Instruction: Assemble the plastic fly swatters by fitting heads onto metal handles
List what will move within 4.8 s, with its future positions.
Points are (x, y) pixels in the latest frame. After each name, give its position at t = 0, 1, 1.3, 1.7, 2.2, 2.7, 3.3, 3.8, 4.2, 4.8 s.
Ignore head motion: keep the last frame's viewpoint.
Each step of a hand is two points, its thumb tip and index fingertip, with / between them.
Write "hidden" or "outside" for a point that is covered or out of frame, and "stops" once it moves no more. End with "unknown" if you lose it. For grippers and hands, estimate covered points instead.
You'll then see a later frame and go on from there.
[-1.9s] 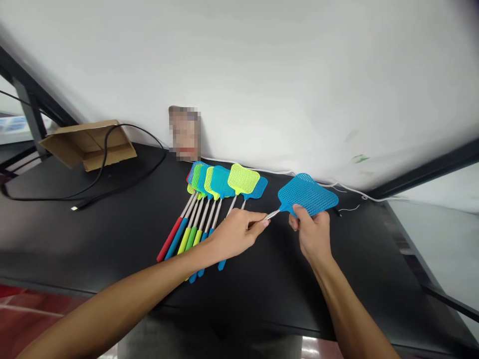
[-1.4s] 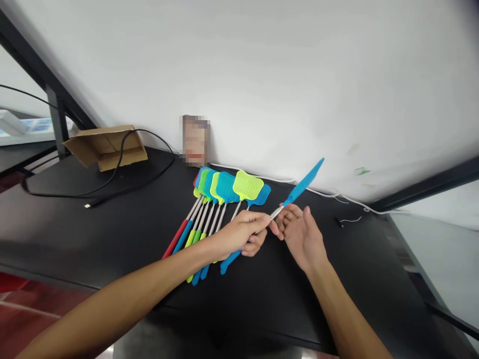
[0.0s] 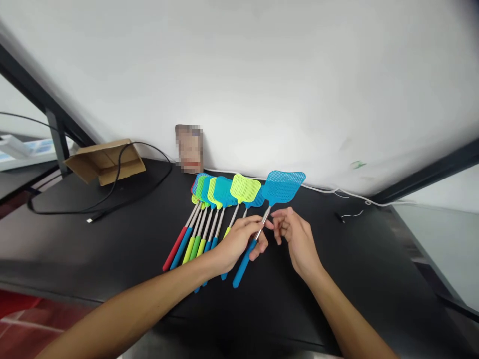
blue fly swatter: (265, 218) (272, 230) (265, 229) (253, 226) (239, 223) stops
yellow-green swatter head: (245, 188) (245, 188) (245, 190) (245, 188) (251, 185) (277, 192) (286, 204) (288, 203) (289, 201) (293, 200)
telescopic metal rod: (234, 216) (235, 214) (236, 213) (236, 213) (245, 214) (260, 229) (254, 234) stops
yellow-green handle grip: (226, 234) (226, 234) (220, 253) (223, 256) (233, 257) (240, 277) (218, 271) (217, 266) (214, 267) (212, 274)
left hand: (266, 224)/(274, 230) (245, 210)/(234, 219) (239, 213)/(230, 217) (236, 213)/(231, 221) (248, 205)/(236, 219) (263, 231)/(254, 240) (269, 224)/(267, 238) (269, 224)/(264, 235) (268, 223)/(265, 235) (269, 227)/(264, 238)
right hand: (287, 210)/(273, 218) (273, 220)/(281, 235) (266, 222)/(274, 234) (254, 233)/(256, 230) (247, 243)/(243, 231) (273, 217)/(265, 218) (273, 217)/(273, 232) (278, 213)/(272, 223) (279, 210)/(273, 217) (285, 211)/(279, 218)

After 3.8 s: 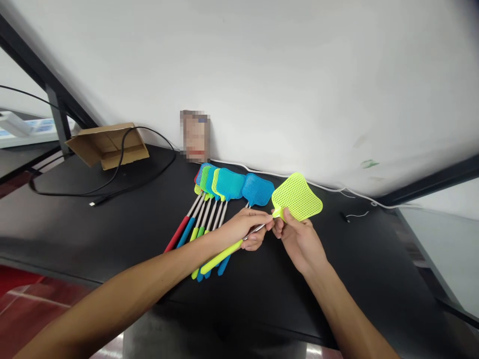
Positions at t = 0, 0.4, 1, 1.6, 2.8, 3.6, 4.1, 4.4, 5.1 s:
yellow-green swatter head: (296, 197) (296, 197) (297, 196) (284, 200) (286, 206) stops
telescopic metal rod: (258, 228) (256, 228) (257, 230) (251, 233) (230, 202) (245, 193) (248, 202) (257, 227) (253, 242)
yellow-green handle grip: (222, 256) (217, 259) (212, 266) (213, 270) (233, 249) (264, 225) (300, 217) (310, 223) (309, 218)
left hand: (276, 218)/(270, 229) (276, 216)/(272, 229) (277, 221)/(270, 232) (275, 218)/(274, 231) (232, 184)/(239, 196) (252, 192)/(254, 197) (252, 189)/(251, 196) (269, 215)/(262, 209) (266, 230)/(262, 234)
right hand: (286, 208)/(279, 217) (287, 204)/(280, 211) (293, 205)/(286, 213) (278, 210)/(277, 223) (262, 224)/(253, 235) (266, 225)/(263, 233) (299, 213)/(303, 219) (310, 214)/(316, 224) (304, 213)/(311, 217)

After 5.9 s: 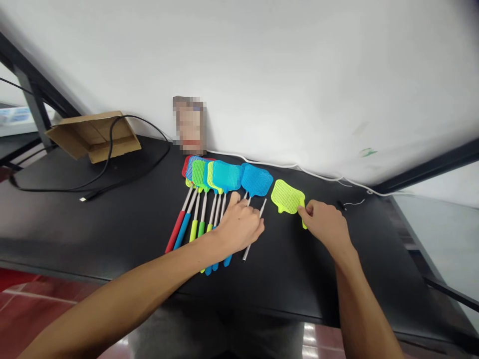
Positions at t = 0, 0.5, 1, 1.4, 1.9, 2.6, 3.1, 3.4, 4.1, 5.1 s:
telescopic metal rod: (255, 229) (257, 194) (243, 178) (246, 180) (245, 180) (247, 188) (249, 189) (259, 194) (287, 215) (300, 214)
yellow-green handle grip: (304, 214) (292, 208) (287, 204) (290, 206) (290, 208) (279, 217) (269, 219) (265, 240) (236, 248) (238, 253)
left hand: (263, 219)/(253, 227) (262, 189)/(262, 200) (243, 172)/(244, 174) (248, 174)/(246, 176) (251, 175)/(254, 181) (264, 192)/(262, 199) (265, 196)/(263, 204) (270, 203)/(264, 216) (284, 221)/(263, 236) (285, 224)/(265, 242)
right hand: (301, 208)/(308, 218) (294, 201)/(290, 208) (293, 204)/(288, 201) (292, 204)/(287, 200) (282, 209)/(282, 203) (275, 216)/(269, 214) (271, 215)/(262, 223) (269, 217)/(263, 229) (312, 193)/(308, 202) (333, 187)/(329, 195)

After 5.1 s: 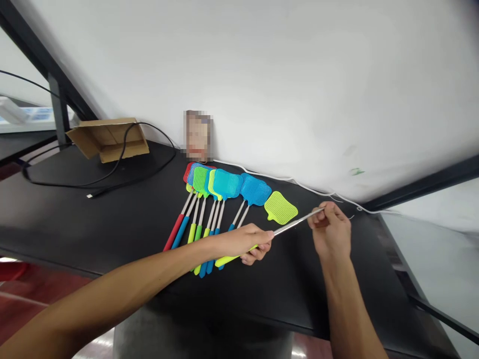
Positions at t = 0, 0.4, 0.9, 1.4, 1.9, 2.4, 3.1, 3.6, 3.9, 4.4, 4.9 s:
yellow-green swatter head: (281, 207) (281, 207) (279, 206) (301, 207) (303, 208) (305, 209) (303, 212) (291, 216) (291, 216) (300, 198) (303, 200)
telescopic metal rod: (292, 224) (274, 224) (261, 215) (265, 219) (268, 224) (266, 227) (265, 230) (261, 231) (261, 231) (265, 232) (265, 230)
yellow-green handle grip: (233, 256) (234, 254) (233, 247) (224, 248) (224, 249) (225, 244) (222, 247) (213, 258) (219, 259) (230, 262) (226, 261)
left hand: (277, 231)/(258, 248) (274, 223)/(258, 241) (267, 211)/(264, 227) (269, 220)/(273, 216) (270, 226)/(276, 221) (270, 227)/(279, 229) (270, 230)/(277, 242) (267, 233)/(251, 242) (267, 233)/(256, 245) (273, 224)/(271, 240) (276, 228)/(273, 242)
right hand: (322, 201)/(319, 208) (283, 212)/(276, 217) (278, 209)/(288, 198) (309, 202)/(303, 199) (313, 204)/(309, 197) (314, 205)/(311, 198) (311, 207)/(307, 202) (295, 208)/(291, 204) (298, 208)/(294, 200) (289, 213)/(282, 219) (284, 214)/(288, 236)

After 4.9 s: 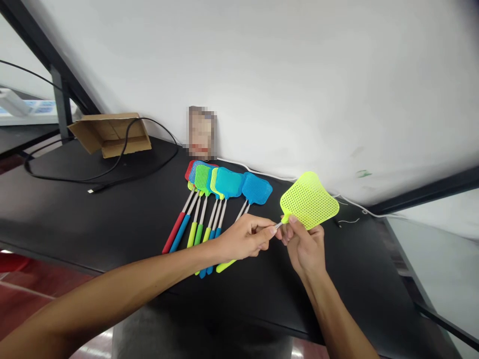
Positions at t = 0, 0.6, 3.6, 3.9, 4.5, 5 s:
yellow-green swatter head: (309, 201) (311, 198) (305, 193) (305, 193) (285, 196) (277, 192)
telescopic metal rod: (269, 231) (278, 223) (275, 219) (275, 219) (268, 227) (265, 224)
yellow-green handle grip: (228, 263) (249, 249) (255, 243) (255, 243) (259, 256) (258, 250)
left hand: (281, 229)/(276, 244) (273, 222)/(275, 228) unknown
right hand: (289, 216)/(292, 238) (294, 207)/(300, 219) (374, 214)/(386, 189) (287, 200)/(278, 199) (262, 232)/(261, 227) (262, 228)/(257, 222)

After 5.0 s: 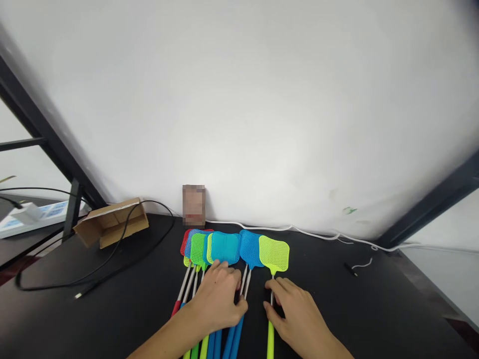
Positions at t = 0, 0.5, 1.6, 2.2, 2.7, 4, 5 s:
yellow-green handle grip: (271, 340) (270, 347) (268, 352) outside stops
blue fly swatter: (243, 280) (242, 285) hidden (234, 305) stops
light blue fly swatter: (223, 263) (223, 263) hidden (250, 268) (258, 268) (239, 251) (233, 239)
blue handle grip: hidden hidden hidden (234, 339) (239, 345) (251, 329) (289, 278)
right hand: (271, 300)/(265, 293) (270, 299)/(264, 291) (270, 296)/(265, 290) (272, 283)/(269, 277) (269, 268)/(258, 270) (248, 302)/(240, 318) (283, 273)/(290, 288)

